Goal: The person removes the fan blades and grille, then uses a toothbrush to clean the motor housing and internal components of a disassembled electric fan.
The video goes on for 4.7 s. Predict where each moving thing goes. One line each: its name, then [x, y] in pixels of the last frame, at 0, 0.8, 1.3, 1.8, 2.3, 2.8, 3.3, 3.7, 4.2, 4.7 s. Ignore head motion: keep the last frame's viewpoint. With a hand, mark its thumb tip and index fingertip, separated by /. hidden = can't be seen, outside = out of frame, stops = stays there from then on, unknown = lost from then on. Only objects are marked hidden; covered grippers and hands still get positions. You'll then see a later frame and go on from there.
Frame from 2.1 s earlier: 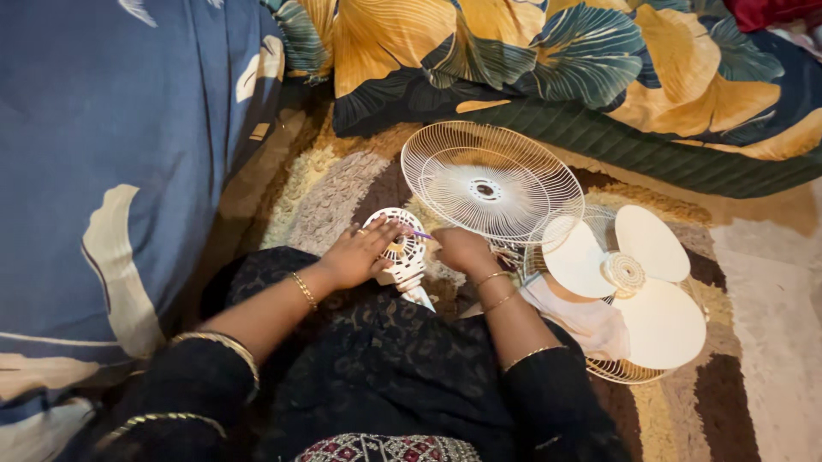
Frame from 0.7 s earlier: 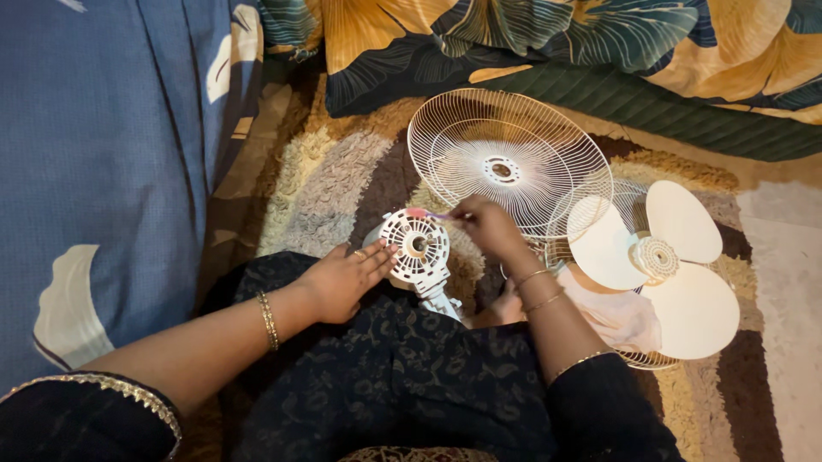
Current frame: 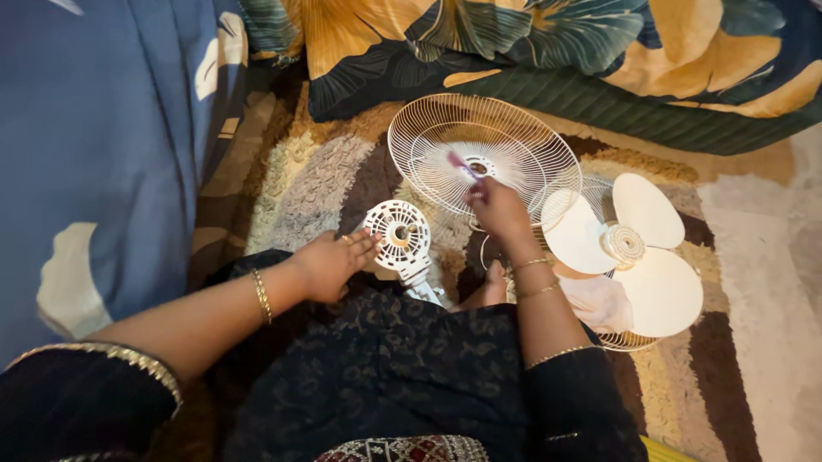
pink and purple toothbrush: [473, 177] [424, 257] [428, 258] [426, 251] [423, 246] [386, 228] [399, 214] [424, 212] [422, 233] [416, 251]
white fan motor housing with stand: [397, 239] [397, 239] [396, 240] [394, 242] [395, 241] [386, 235] [389, 214] [394, 215] [396, 219] [389, 220]
left hand: [341, 291]/[375, 247] [397, 275]/[355, 221] [397, 280]/[358, 220] [393, 279]/[356, 220] [395, 271]/[349, 235] [400, 281]/[360, 236] [400, 288]/[363, 233] [398, 291]/[368, 238] [392, 291]/[368, 246] [387, 261]/[382, 240]
right hand: [465, 198]/[475, 193] [435, 264]/[432, 254] [441, 265]/[437, 255] [433, 276]/[428, 262] [407, 254]/[419, 240] [393, 234]/[403, 230] [406, 228]/[405, 202] [424, 226]/[432, 214] [423, 252]/[432, 228] [438, 251]/[427, 235]

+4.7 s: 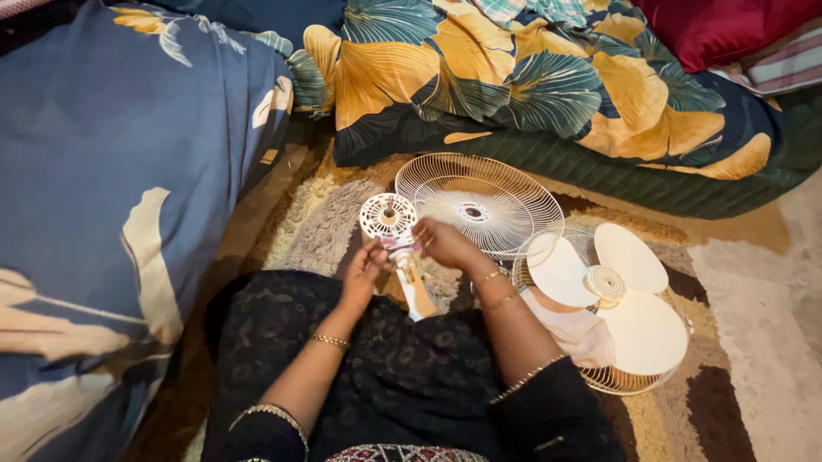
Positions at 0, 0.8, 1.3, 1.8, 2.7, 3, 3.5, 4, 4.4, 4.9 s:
pink and purple toothbrush: [406, 246] [427, 248] [441, 234] [419, 267] [398, 282] [409, 283] [414, 290] [407, 219] [404, 210] [423, 214]
white fan motor housing with stand: [388, 225] [396, 220] [391, 221] [394, 223] [381, 222] [373, 240] [377, 238] [380, 226] [371, 231] [383, 228]
left hand: [383, 258]/[381, 243] [384, 244]/[365, 221] [386, 248]/[375, 225] [377, 245]/[376, 226] [365, 271]/[360, 237] [366, 273]/[358, 242] [368, 275]/[366, 241] [365, 269]/[370, 232] [368, 272]/[360, 238] [381, 273]/[373, 233]
right hand: [424, 247]/[416, 235] [440, 256]/[442, 255] [449, 241]/[453, 241] [418, 293]/[436, 289] [418, 298]/[427, 288] [438, 281]/[441, 275] [434, 297]/[441, 288] [408, 238]/[417, 211] [423, 237]/[413, 212] [440, 228]/[434, 218]

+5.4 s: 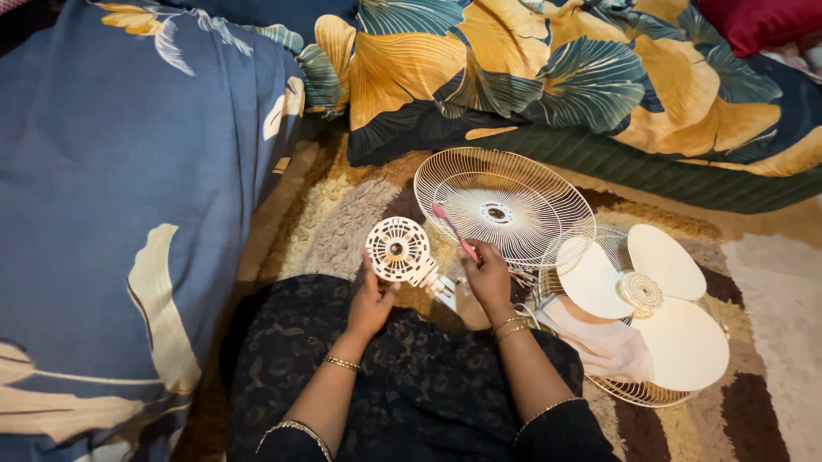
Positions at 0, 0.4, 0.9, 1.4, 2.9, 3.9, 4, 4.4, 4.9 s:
pink and purple toothbrush: [459, 235] [418, 267] [421, 268] [432, 256] [419, 253] [455, 252] [453, 254] [462, 261] [450, 276]
white fan motor housing with stand: [398, 252] [393, 260] [396, 267] [405, 259] stops
left hand: [397, 288]/[365, 251] [381, 273]/[382, 267] [385, 282]/[383, 268] [390, 282]/[373, 255] stops
right hand: [462, 256]/[468, 244] [426, 299]/[435, 271] [433, 306]/[443, 290] [452, 264]/[453, 263] [437, 259]/[439, 256] [476, 261]/[472, 263] [473, 264]/[472, 263] [480, 265]/[479, 275] [477, 284]/[474, 294]

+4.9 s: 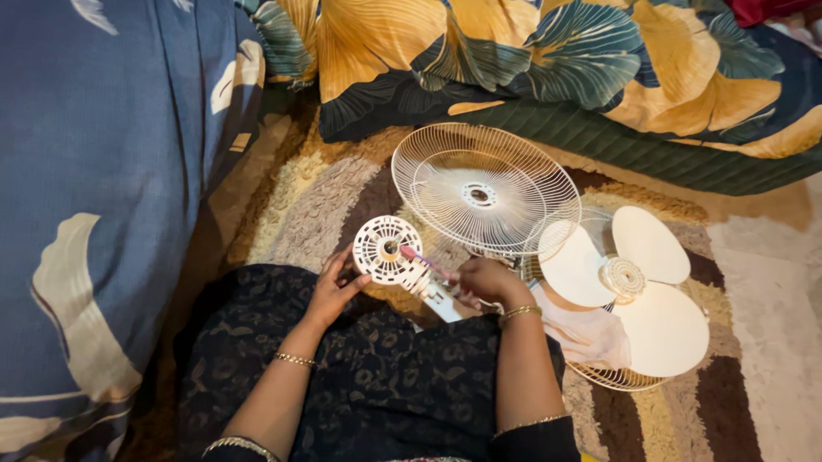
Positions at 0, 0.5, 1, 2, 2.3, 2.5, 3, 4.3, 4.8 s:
pink and purple toothbrush: [430, 267] [423, 276] [362, 273] [345, 284] [338, 272] [333, 264] [343, 272] [345, 247] [345, 249]
left hand: [367, 279]/[352, 246] [368, 278]/[351, 244] [349, 282]/[342, 263] [351, 290]/[340, 286] [340, 275]/[334, 276] [334, 269]/[330, 269] [340, 277]/[334, 275] [338, 264]/[346, 232] [340, 262]/[345, 232]
right hand: [458, 276]/[456, 286] [440, 284]/[446, 298] [380, 283]/[374, 298] [393, 264]/[385, 236] stops

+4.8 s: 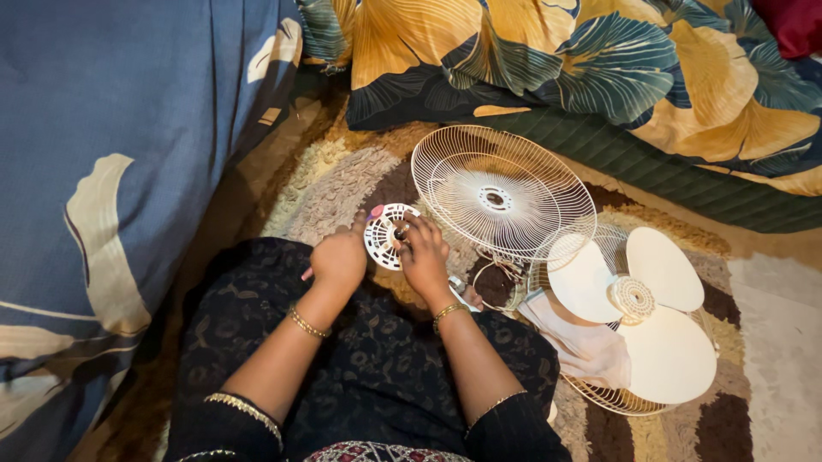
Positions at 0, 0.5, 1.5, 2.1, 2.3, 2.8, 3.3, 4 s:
pink and purple toothbrush: [357, 228] [357, 258] [413, 263] [370, 251] [379, 245] [379, 242] [388, 248] [392, 257]
white fan motor housing with stand: [396, 239] [393, 239] [394, 239] [400, 238] [403, 239] [406, 240] [413, 248] [410, 253]
left hand: [351, 240]/[360, 212] [350, 275]/[359, 243] [398, 288]/[412, 256] [355, 274]/[368, 242] [368, 268]/[377, 235] [371, 265]/[379, 233] [391, 260]/[388, 243] [389, 273]/[386, 255]
right hand: [400, 249]/[397, 224] [401, 250]/[396, 226] [419, 232]/[414, 222] [424, 232]/[428, 223] [427, 235]/[431, 224] [432, 242]/[442, 233] [440, 251]/[446, 243] [436, 245]/[439, 239]

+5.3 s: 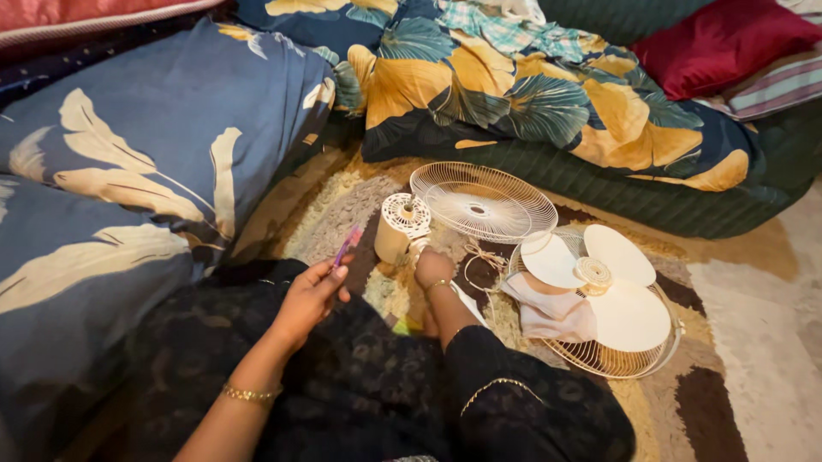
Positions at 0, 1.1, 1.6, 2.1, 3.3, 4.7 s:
pink and purple toothbrush: [342, 254] [371, 253] [356, 247] [371, 232] [379, 234] [443, 254]
white fan motor housing with stand: [405, 222] [398, 237] [388, 234] [384, 233] [389, 236] [408, 239]
left hand: [340, 272]/[351, 261] [373, 265]/[378, 260] [359, 255]/[360, 251] [374, 237]/[370, 231] [381, 241]/[377, 236] [423, 234]/[423, 227]
right hand: [424, 262]/[427, 257] [409, 283]/[420, 274] [407, 275]/[416, 261] [401, 277]/[414, 261] [402, 275]/[415, 269] [444, 273]/[447, 276]

